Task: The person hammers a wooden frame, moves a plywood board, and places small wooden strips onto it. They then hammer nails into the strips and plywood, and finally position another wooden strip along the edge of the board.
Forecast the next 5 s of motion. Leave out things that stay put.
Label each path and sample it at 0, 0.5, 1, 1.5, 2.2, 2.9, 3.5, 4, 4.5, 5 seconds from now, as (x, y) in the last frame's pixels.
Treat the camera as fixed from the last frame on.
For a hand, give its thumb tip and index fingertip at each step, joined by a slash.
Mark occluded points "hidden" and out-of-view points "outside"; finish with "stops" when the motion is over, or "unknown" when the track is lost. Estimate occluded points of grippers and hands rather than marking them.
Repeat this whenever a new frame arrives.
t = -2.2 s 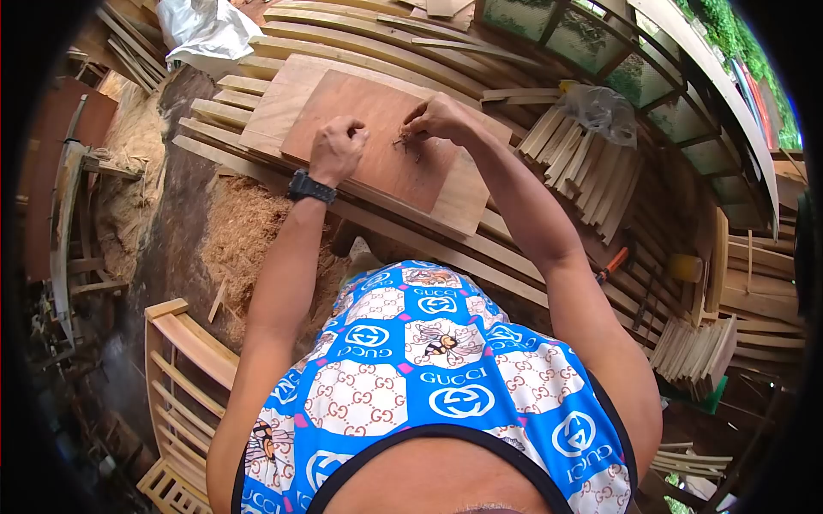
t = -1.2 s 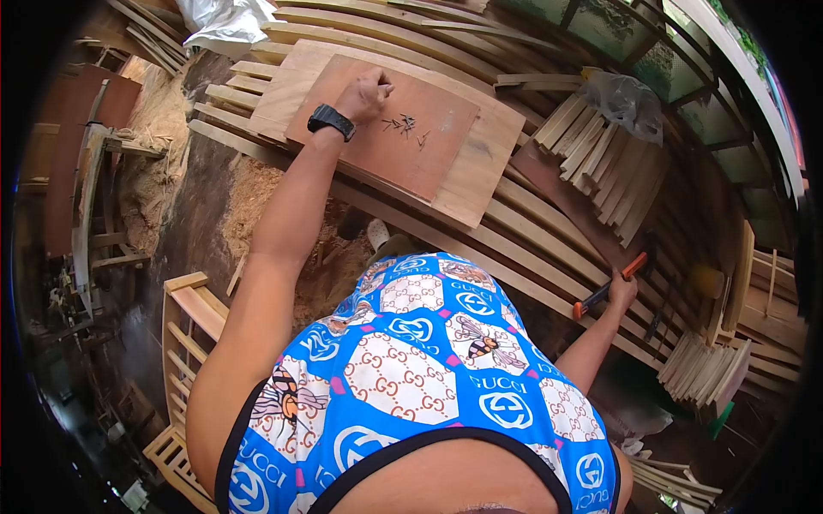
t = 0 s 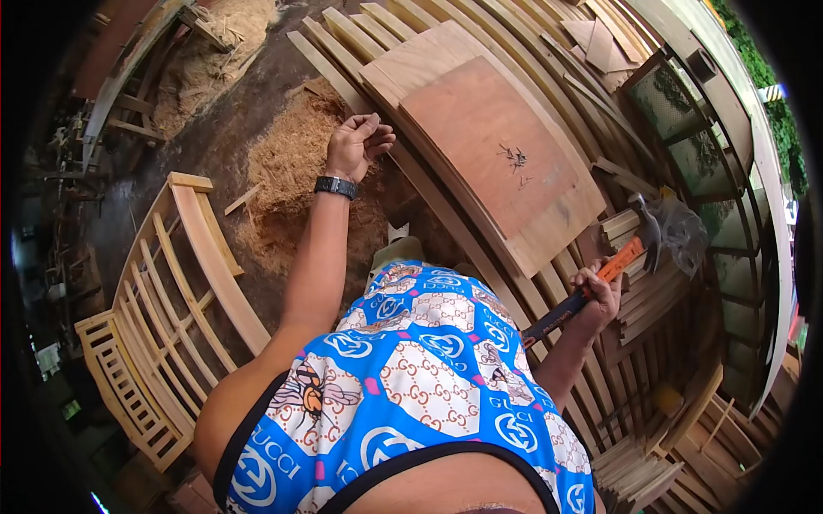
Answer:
claw hammer with orange and black handle: (599, 278) (563, 216) (532, 213) (516, 177) (479, 150) (476, 150) (477, 164) (478, 163) (600, 227) (588, 241)
reddish-brown plywood board: (494, 145) (494, 145) (494, 145) (494, 145) (494, 145) (494, 145) (500, 146) (498, 145) (517, 147) (520, 159)
left hand: (372, 117)/(376, 117) (402, 97)/(403, 95) (414, 100)/(400, 77) (416, 101)/(406, 76) (428, 108)/(416, 75) (425, 109)/(414, 76) (433, 121)/(408, 102) (430, 119)/(415, 106) (427, 113)/(415, 103) (424, 111)/(411, 101)
right hand: (596, 278)/(609, 257) (540, 221)/(546, 198) (506, 234)/(518, 199) (497, 195)/(512, 152) (478, 167)/(470, 117) (478, 168)/(468, 120) (469, 179)/(477, 138) (467, 178)/(478, 137) (587, 226)/(608, 203) (573, 239)/(592, 226)

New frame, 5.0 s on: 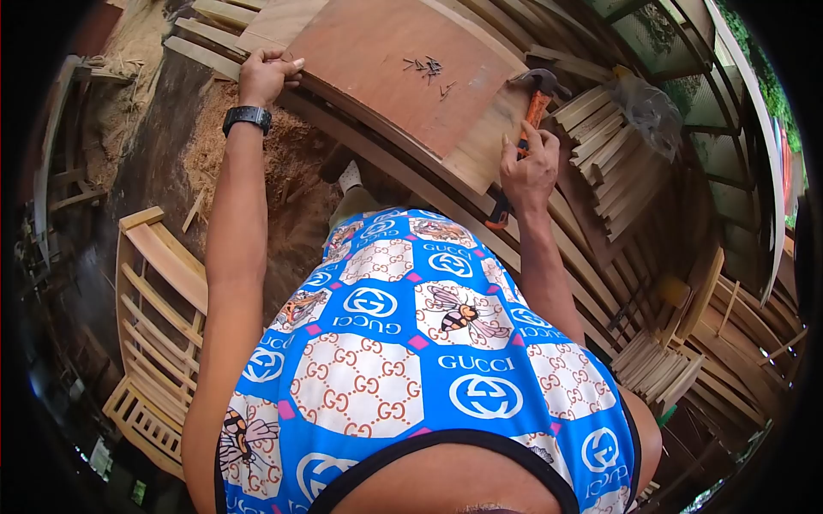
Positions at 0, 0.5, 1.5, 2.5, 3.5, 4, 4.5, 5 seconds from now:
left hand: (300, 59)/(285, 54) (300, 58)/(284, 54) (296, 58)/(281, 53) (299, 60)/(281, 54) (308, 62)/(289, 57) (308, 68)/(295, 73) (305, 62)/(303, 73) (306, 61)/(304, 76)
right hand: (509, 137)/(529, 117) (455, 142)/(452, 146) (451, 162)/(454, 148) (433, 160)/(434, 146) (444, 159)/(443, 144) (448, 161)/(444, 144) (445, 173)/(444, 146) (519, 167)/(523, 157)

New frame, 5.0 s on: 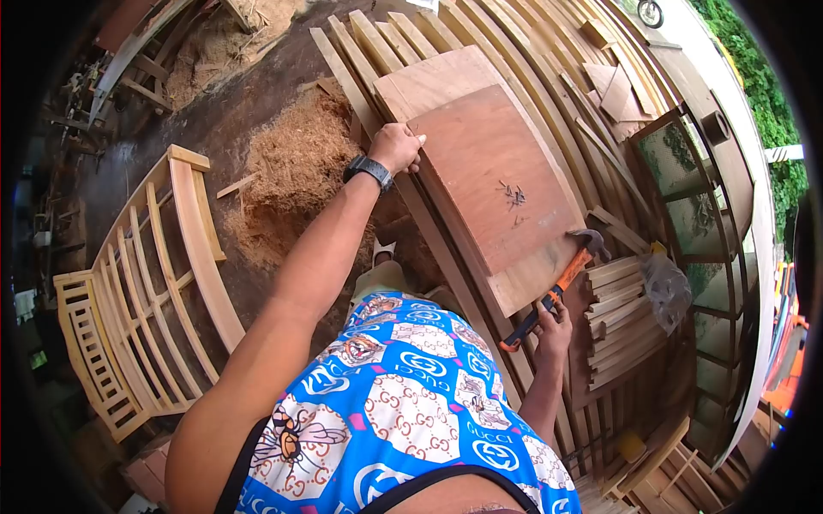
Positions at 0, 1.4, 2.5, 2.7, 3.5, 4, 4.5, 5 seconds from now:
claw hammer with orange and black handle: (558, 288) (451, 153) (450, 168) (444, 158) (573, 313) (551, 333) (535, 322) (528, 324)
left hand: (423, 136)/(416, 148) (426, 143)/(419, 157) (428, 140)/(420, 154) (429, 144)/(422, 157) (513, 216)/(508, 213) (472, 209)/(471, 208) (471, 231)/(476, 227) (486, 242)/(485, 238)
right hand: (543, 304)/(550, 296) (454, 198)/(453, 149) (459, 207)/(458, 162) (457, 199)/(457, 150) (555, 328)/(587, 304) (535, 349)/(560, 321) (520, 340)/(545, 310) (513, 345)/(538, 313)

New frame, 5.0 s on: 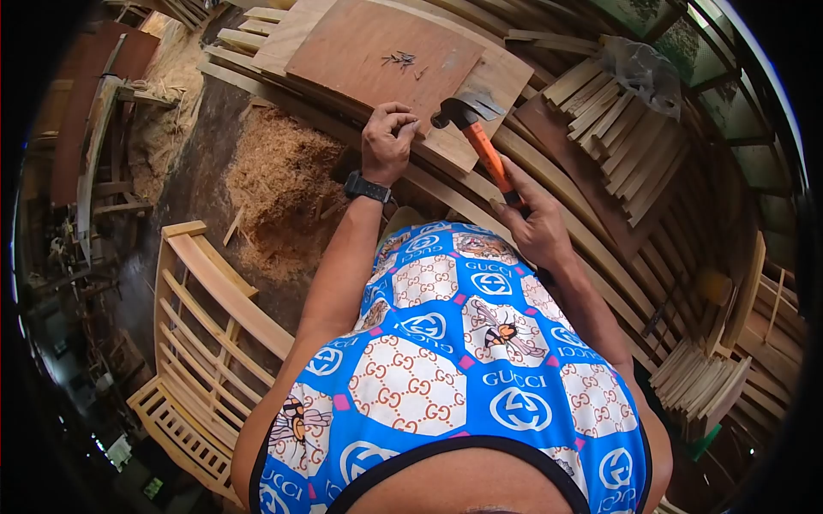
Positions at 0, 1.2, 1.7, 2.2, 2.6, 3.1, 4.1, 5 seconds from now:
claw hammer with orange and black handle: (499, 173) (471, 98) (457, 77) (452, 76) (449, 75) (448, 113) (393, 132) (417, 119)
reddish-brown plywood board: (386, 59) (374, 57) (371, 55) (365, 56) (364, 57) (328, 60) stops
left hand: (416, 122)/(414, 120) (397, 128)/(391, 102) (388, 120)/(388, 104) (382, 119)/(384, 104) (381, 118)/(382, 103) (364, 113)/(364, 99) (337, 116)/(344, 102) (331, 113)/(334, 101)
right hand: (499, 206)/(504, 157) (447, 117)/(460, 123) (429, 90)/(443, 90) (423, 90)/(439, 89) (419, 88)/(437, 89) (430, 133)/(439, 123) (410, 163)/(383, 124) (435, 153)/(411, 109)

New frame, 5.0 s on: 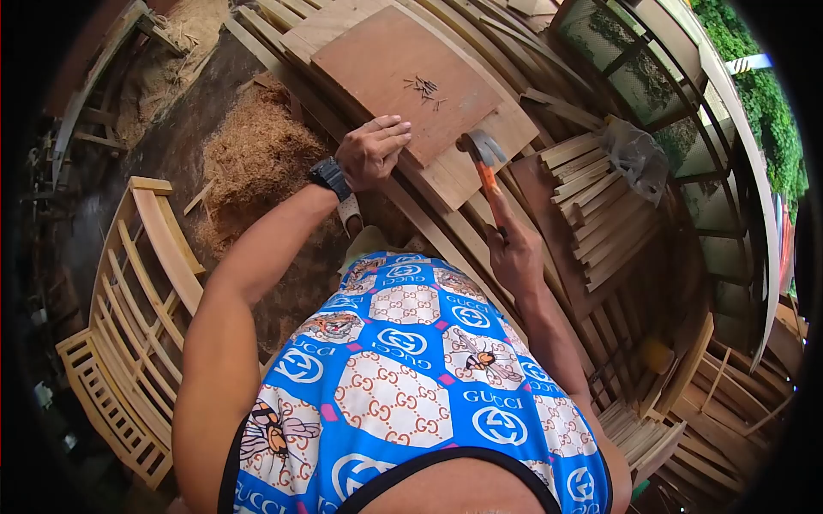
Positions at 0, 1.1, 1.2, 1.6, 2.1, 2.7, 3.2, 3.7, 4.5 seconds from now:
claw hammer with orange and black handle: (492, 195) (482, 217) (482, 219) (491, 216) (470, 191) (537, 208) (529, 248) stops
short pale wooden strip: hidden hidden hidden hidden hidden hidden hidden (607, 205) (616, 234)
left hand: (397, 145)/(407, 135) (405, 92)/(401, 88) (384, 85)/(383, 88) (313, 95)/(320, 89) (339, 81)/(339, 82) (309, 89)/(310, 79) (358, 72)/(357, 67) (357, 80)/(360, 75) (359, 72)/(365, 66)
right hand: (494, 230)/(495, 187) (473, 253)/(487, 206) (473, 253)/(487, 206) (484, 244)/(498, 197) (459, 212)/(475, 164) (512, 204)/(542, 175) (564, 206)/(571, 198) (602, 210)/(612, 199) (604, 246)/(605, 231)

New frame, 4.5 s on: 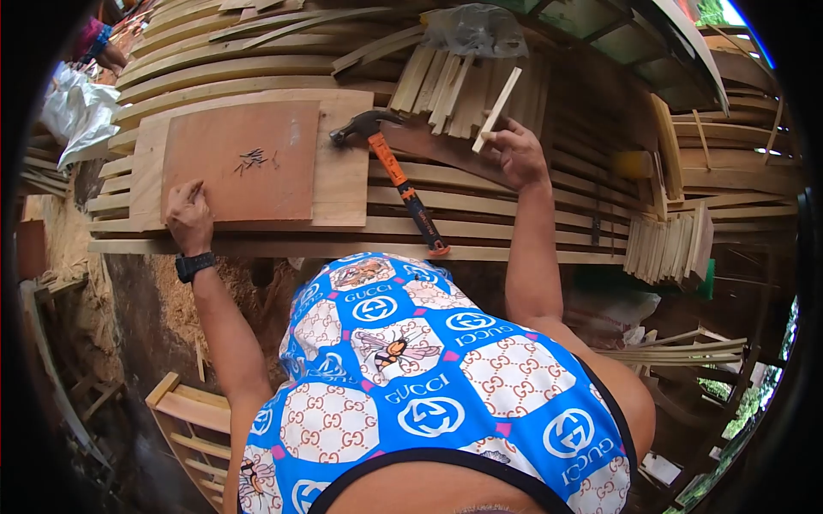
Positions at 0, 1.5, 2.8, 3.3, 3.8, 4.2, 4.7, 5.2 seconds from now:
short pale wooden strip: (496, 111) (346, 168) (334, 169) (334, 170) (334, 171) (332, 172) stops
left hand: (198, 188)/(198, 180) (345, 110)/(339, 99) (346, 120)/(336, 99) (346, 121)/(342, 97) (347, 123)/(340, 100) (345, 126)/(340, 102) (346, 127)/(341, 104) (336, 129)/(336, 110)
right hand: (495, 130)/(487, 117) (364, 215)/(358, 177) (337, 214)/(340, 181) (338, 216)/(340, 186) (340, 214)/(344, 179) (338, 217)/(339, 189) (339, 221)/(335, 195) (345, 220)/(327, 200)

